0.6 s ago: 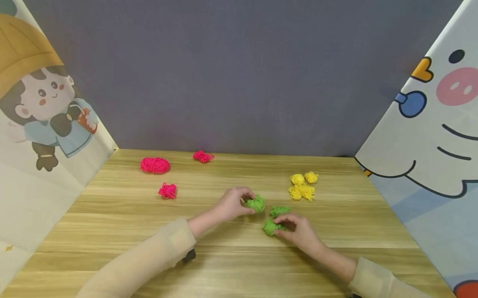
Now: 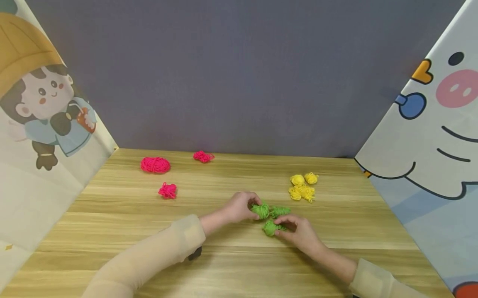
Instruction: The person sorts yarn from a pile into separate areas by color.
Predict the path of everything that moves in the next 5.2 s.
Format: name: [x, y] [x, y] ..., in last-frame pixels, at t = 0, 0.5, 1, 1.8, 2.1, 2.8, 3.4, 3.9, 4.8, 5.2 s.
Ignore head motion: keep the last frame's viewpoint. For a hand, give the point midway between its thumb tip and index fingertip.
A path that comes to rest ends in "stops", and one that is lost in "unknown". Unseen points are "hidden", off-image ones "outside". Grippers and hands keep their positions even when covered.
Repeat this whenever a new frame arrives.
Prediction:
left hand: [263, 214] [265, 215] [264, 215] [250, 201] [240, 198] [202, 191] [178, 190] [168, 190] [170, 193] [171, 192]
right hand: [277, 231] [277, 231] [279, 228] [273, 210] [269, 209] [264, 208] [261, 211] stops

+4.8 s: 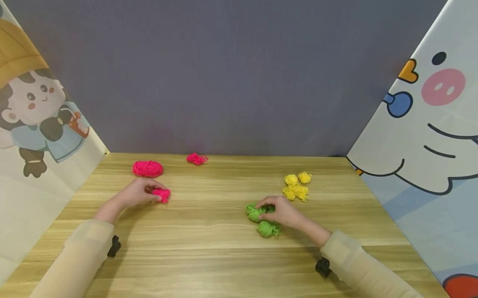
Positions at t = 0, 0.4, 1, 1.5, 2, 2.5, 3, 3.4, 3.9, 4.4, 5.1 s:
small round pink yarn bundle: [161, 195] [162, 194] [169, 192] [176, 192] [185, 195] [194, 203] [204, 211] [211, 220] [216, 226] [215, 225] [209, 223]
left hand: [163, 196] [164, 196] [171, 194] [179, 193] [188, 197] [196, 205] [207, 214] [214, 224] [219, 231] [218, 229] [210, 226]

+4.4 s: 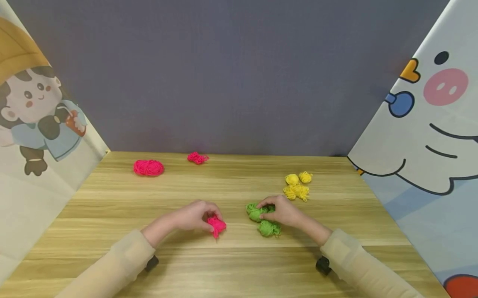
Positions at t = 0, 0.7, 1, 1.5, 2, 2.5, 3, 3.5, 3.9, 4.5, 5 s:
left hand: [219, 229] [211, 226] [211, 226] [208, 214] [199, 192] [193, 174] [192, 166] [195, 160] [195, 157] [197, 159] [197, 161]
right hand: [259, 215] [259, 215] [259, 215] [257, 207] [249, 211] [236, 215] [220, 219] [211, 219] [210, 220] [210, 225] [210, 224]

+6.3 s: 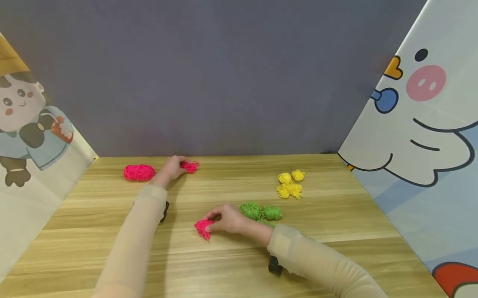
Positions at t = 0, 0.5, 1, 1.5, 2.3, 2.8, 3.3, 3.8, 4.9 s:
small loose pink yarn bundle: [189, 167] [186, 166] [179, 165] [173, 167] [171, 174] [174, 188] [178, 207] [180, 224] [194, 248]
left hand: [189, 167] [186, 167] [179, 166] [172, 167] [170, 174] [173, 190] [176, 210] [180, 227] [194, 251]

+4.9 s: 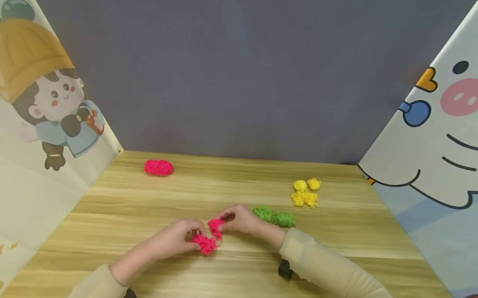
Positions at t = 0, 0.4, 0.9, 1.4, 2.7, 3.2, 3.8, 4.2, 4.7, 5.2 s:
left hand: [204, 247] [207, 249] [208, 248] [207, 246] [177, 183] [167, 169] [157, 167] [158, 166] [154, 166] [153, 169]
right hand: [217, 228] [217, 228] [218, 228] [217, 226] [216, 233] [210, 242] [207, 245] [206, 246] [209, 248] [210, 250]

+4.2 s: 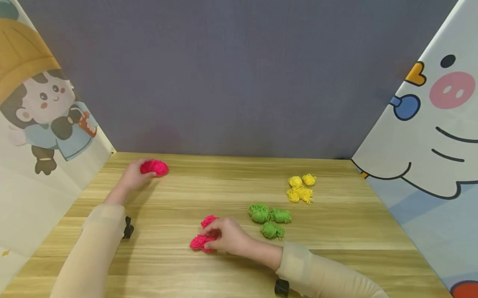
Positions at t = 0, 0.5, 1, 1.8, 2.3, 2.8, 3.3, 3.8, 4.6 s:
large pink yarn skein: [154, 168] [154, 169] [155, 170] [156, 172] [155, 173] [157, 168] [159, 165] [163, 165] [168, 175]

